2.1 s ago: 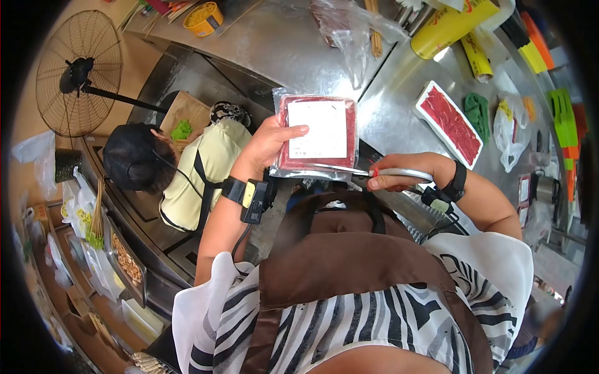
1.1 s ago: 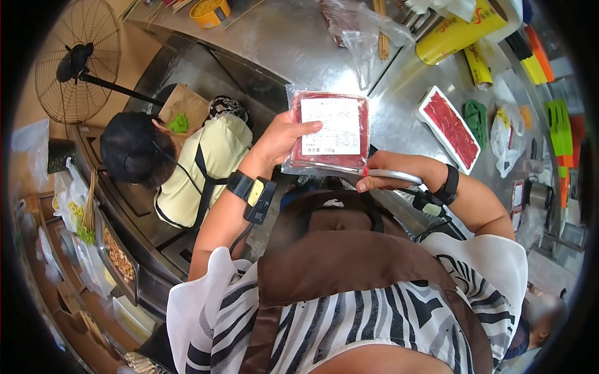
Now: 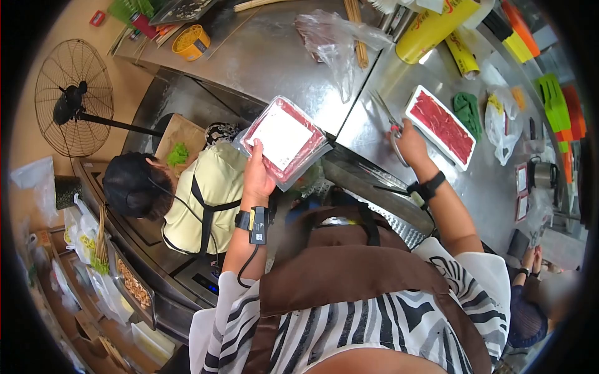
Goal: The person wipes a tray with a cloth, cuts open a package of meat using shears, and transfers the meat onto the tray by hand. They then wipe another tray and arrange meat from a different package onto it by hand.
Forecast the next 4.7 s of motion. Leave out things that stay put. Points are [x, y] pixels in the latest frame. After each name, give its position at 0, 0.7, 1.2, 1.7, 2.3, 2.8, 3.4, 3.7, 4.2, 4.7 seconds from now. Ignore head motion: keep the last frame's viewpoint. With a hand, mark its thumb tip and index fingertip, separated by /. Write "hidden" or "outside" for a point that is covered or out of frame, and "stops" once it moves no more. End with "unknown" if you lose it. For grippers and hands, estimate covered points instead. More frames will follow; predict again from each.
grey-handled kitchen shears: [394, 126] [385, 116] stops
clear plastic wrapper with white label: [282, 138] [291, 157] [290, 173] [303, 188] [289, 174] [285, 175] [277, 169] [292, 161] stops
small clear tray of sliced meat: [284, 140] [293, 159] [290, 171] [304, 186] [310, 166] [312, 163] [316, 161] [316, 158] [306, 154] [295, 145]
left hand: [258, 139]/[270, 133] [263, 152]/[280, 148] [262, 163]/[278, 161] [276, 180]/[286, 182] [269, 172]/[278, 172] [267, 173]/[275, 175] [263, 169]/[264, 169] [284, 163]/[272, 159] [291, 167]/[288, 161] [284, 170]/[280, 166]
right hand: [391, 135]/[403, 124] [324, 146]/[323, 142] [311, 162]/[305, 163] [314, 179]/[311, 178] [318, 166]/[315, 162] [318, 163]/[316, 158] [322, 163]/[321, 159] [321, 162]/[322, 158] [314, 156]/[315, 151] [302, 144]/[300, 139]

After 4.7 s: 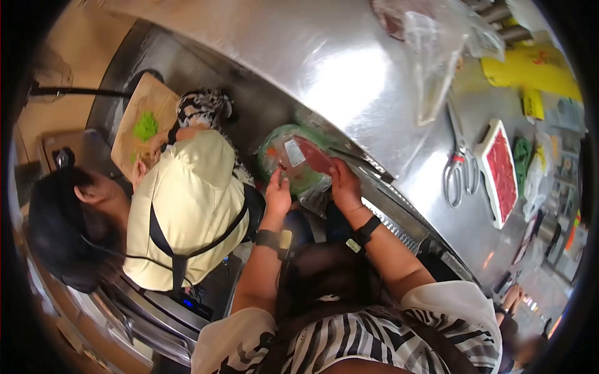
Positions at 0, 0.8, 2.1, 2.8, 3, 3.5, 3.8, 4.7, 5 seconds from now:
small clear tray of sliced meat: [312, 156] [296, 196] [491, 217] [476, 200] stops
green cloth: [521, 159] [521, 159] [531, 161] [531, 168] stops
left hand: [284, 179]/[279, 169] [249, 186]/[276, 176] [499, 221]/[496, 206] [484, 204]/[470, 186] [493, 219]/[484, 200] [480, 192]/[471, 175] [476, 193]/[469, 175] [545, 192]/[541, 173] unknown
right hand: [327, 163]/[324, 153] [353, 230]/[340, 209] [525, 181]/[535, 170] unknown

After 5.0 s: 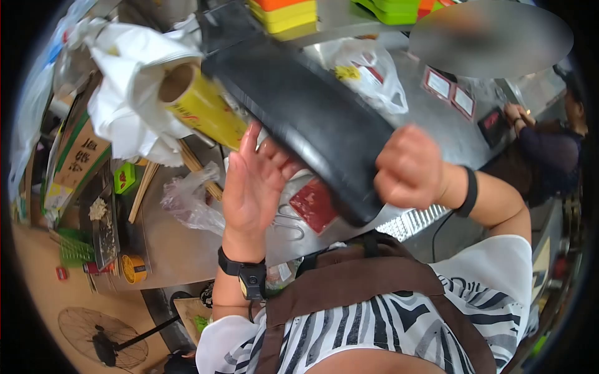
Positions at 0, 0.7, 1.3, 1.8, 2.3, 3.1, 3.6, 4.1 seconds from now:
black rectangular tray: [301, 126] [313, 185] [359, 178] [355, 124] [364, 122] [377, 134] [377, 139] [362, 127]
green cloth: [329, 120] [331, 117] [385, 98] [412, 140] [427, 152] [456, 137] [445, 126] [407, 169]
left hand: [225, 152]/[272, 119] [326, 186]/[317, 175] [379, 162]/[373, 149] [383, 130]/[376, 116] [400, 129]/[392, 118] [304, 140]/[323, 120] [378, 147]/[369, 132] [377, 137]/[370, 127]
right hand: [390, 184]/[389, 179] [329, 124]/[320, 104] [389, 107]/[384, 87] [409, 130]/[403, 139] [420, 151]/[418, 150] [459, 126]/[452, 125] [451, 115]/[443, 116] [399, 192]/[409, 190]

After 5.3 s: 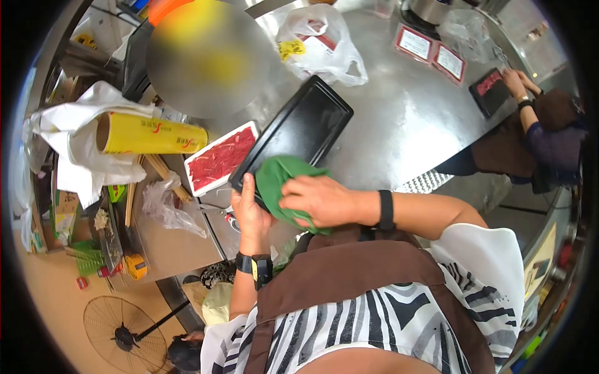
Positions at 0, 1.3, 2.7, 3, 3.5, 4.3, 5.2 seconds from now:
small clear tray of sliced meat: [274, 201] [274, 201] [274, 201] [269, 199] [280, 134] stops
black rectangular tray: [295, 138] [187, 251] [219, 204] [214, 216] [281, 217] [323, 195] [323, 195]
green cloth: [288, 187] [278, 87] [278, 87] [278, 87] [278, 87] [278, 87] [271, 75]
white tray of sliced meat: [222, 158] [214, 166] [378, 111] stops
left hand: [247, 174]/[251, 163] [183, 292]/[188, 281] [192, 246]/[199, 235] [191, 259]/[197, 247] [242, 224]/[248, 218] [249, 220]/[242, 209] [278, 173]/[269, 152]
right hand: [301, 220]/[287, 208] [247, 174]/[212, 149] [317, 214]/[286, 182] [276, 220]/[244, 199] [324, 147]/[314, 124] [285, 125]/[281, 105] [264, 68]/[265, 55]

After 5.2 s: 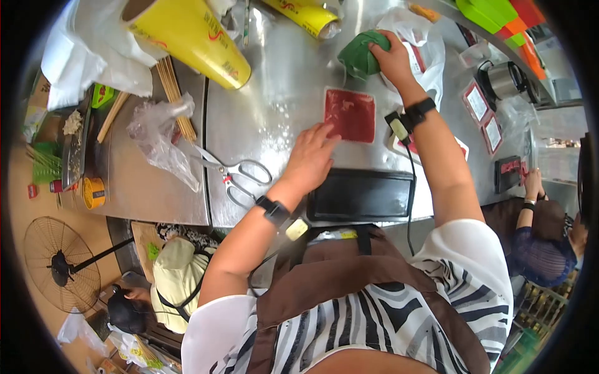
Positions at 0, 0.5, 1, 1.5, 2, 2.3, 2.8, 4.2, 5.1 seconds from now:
small clear tray of sliced meat: [349, 116] [348, 110] [305, 68] [305, 68] [305, 68] [305, 68] [327, 88] [347, 108] [343, 120]
green cloth: [363, 54] [393, 90] [361, 117] [274, 174] [271, 137] stops
left hand: [331, 160]/[336, 135] [318, 118]/[317, 113] [285, 108]/[279, 100] [311, 230]/[310, 228] [313, 224]/[310, 217] [304, 166]/[304, 155] [295, 117]/[291, 107] [332, 142]/[332, 125] [328, 150]/[325, 139]
right hand: [369, 46]/[375, 34] [402, 85]/[407, 71] [368, 119]/[371, 104] [291, 185]/[280, 184] [296, 116]/[291, 96] [334, 101]/[330, 90] [352, 123]/[348, 116] [350, 97]/[351, 89] [346, 132]/[343, 122]

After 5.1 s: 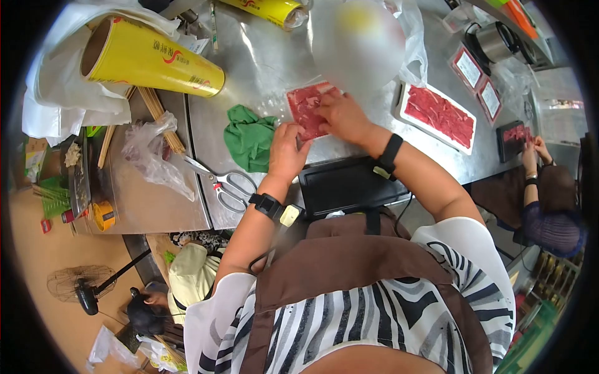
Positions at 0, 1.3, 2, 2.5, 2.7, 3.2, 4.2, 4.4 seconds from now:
small clear tray of sliced meat: [314, 110] [329, 117] stops
thin slice of red meat: hidden [342, 120] [329, 104] [321, 96] [321, 95] [305, 94] [304, 107] [304, 106]
left hand: [309, 142]/[303, 131] [330, 126]/[322, 124] [316, 109]/[315, 102] [311, 102]/[310, 97] [302, 97]/[302, 94] [294, 80]/[296, 82] [296, 113]/[291, 109] [311, 125]/[306, 116]
right hand: [324, 121]/[319, 111] [358, 121]/[357, 115] [339, 113]/[336, 102] [329, 92]/[323, 90] [333, 85]/[329, 87] [338, 88]/[338, 84] [339, 129]/[349, 125] [334, 128]/[344, 124]

